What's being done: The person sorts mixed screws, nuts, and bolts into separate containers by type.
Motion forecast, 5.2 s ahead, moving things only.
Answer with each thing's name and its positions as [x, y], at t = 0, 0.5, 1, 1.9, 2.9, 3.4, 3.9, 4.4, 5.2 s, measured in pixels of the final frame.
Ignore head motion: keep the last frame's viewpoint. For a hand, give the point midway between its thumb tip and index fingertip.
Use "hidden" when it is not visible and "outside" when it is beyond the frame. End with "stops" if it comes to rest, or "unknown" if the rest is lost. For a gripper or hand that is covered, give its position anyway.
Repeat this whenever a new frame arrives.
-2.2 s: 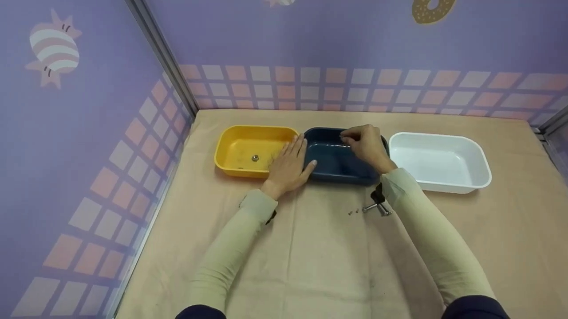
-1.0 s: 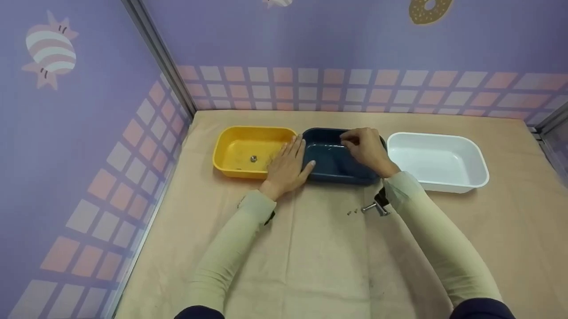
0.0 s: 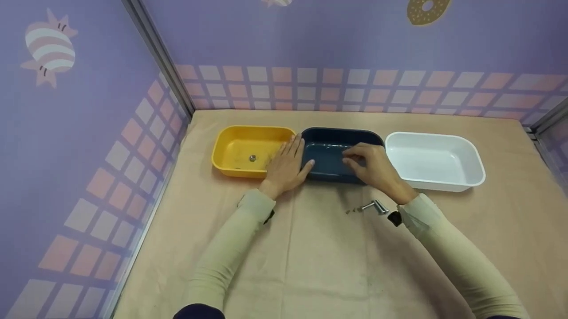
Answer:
small screw: [354, 210] [354, 210] [354, 210] [353, 209] [352, 202] [354, 190] [357, 175] [351, 158] [343, 147]
right hand: [339, 155] [344, 169] [346, 184] [347, 206] [349, 199] [351, 188] [353, 173] [349, 157] [340, 143]

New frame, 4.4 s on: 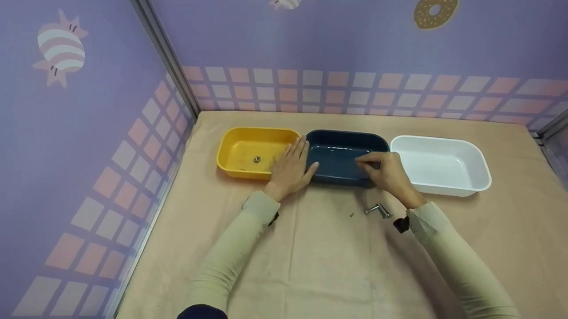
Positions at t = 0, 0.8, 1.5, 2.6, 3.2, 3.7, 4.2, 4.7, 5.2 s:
small screw: [356, 161] [348, 149] [345, 147] hidden hidden hidden hidden hidden hidden
right hand: [353, 160] [345, 146] [343, 143] [346, 144] [342, 157] [343, 177] [346, 198] [346, 211] [347, 213]

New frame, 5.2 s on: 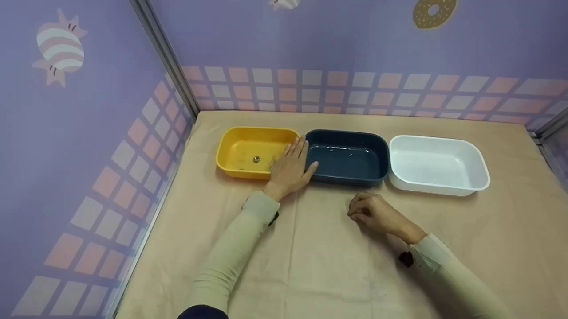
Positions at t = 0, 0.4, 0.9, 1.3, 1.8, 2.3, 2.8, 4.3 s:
small screw: [350, 214] [350, 215] [348, 207] [347, 190] [343, 171] [339, 155] [338, 146] hidden
right hand: [347, 213] [347, 212] [346, 204] [344, 188] [338, 168] [335, 152] [335, 144] [342, 141]

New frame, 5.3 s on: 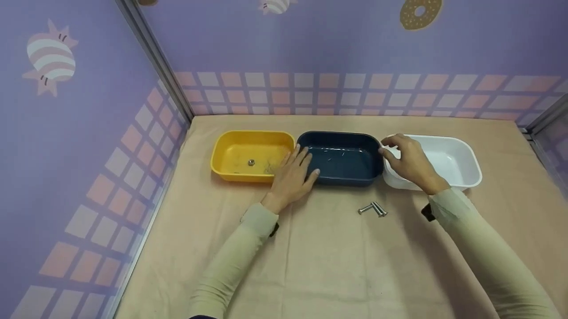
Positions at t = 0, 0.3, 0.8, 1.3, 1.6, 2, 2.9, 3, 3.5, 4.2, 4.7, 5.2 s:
long silver bolt: [366, 208] [366, 208] [366, 208] [366, 208] [366, 208] [365, 208] [365, 207] [365, 208] [367, 202] [385, 186] [403, 175] [415, 157]
left hand: [312, 158] [327, 171] [354, 194] [361, 200] [360, 202] [362, 207] [362, 205] [361, 205] [362, 201] [381, 185] [394, 175] [405, 159]
right hand: [377, 144] [396, 147] [429, 153] [449, 161] [456, 162] stops

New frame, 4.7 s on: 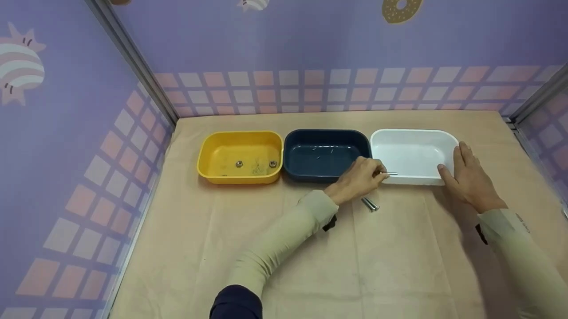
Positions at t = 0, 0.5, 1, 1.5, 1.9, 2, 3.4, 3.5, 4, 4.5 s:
long silver bolt: [389, 173] [399, 156] [396, 148] [398, 147] [428, 156] stops
left hand: [383, 171] [393, 154] [392, 147] [394, 146] [395, 144] [395, 144] [390, 170] [389, 174] [377, 193] [366, 200]

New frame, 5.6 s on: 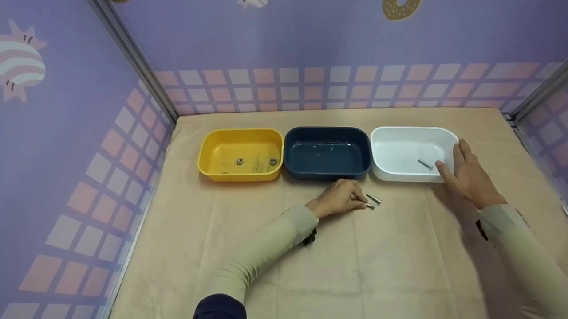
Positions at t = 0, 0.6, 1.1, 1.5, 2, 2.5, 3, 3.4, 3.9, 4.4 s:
long silver bolt: [367, 206] [374, 201] [382, 190] [389, 178] [399, 162] [409, 157] [410, 150] [409, 150] [397, 157] [397, 157]
left hand: [363, 201] [368, 197] [378, 187] [384, 176] [393, 160] [404, 154] [405, 147] [406, 143] [402, 143] [402, 149]

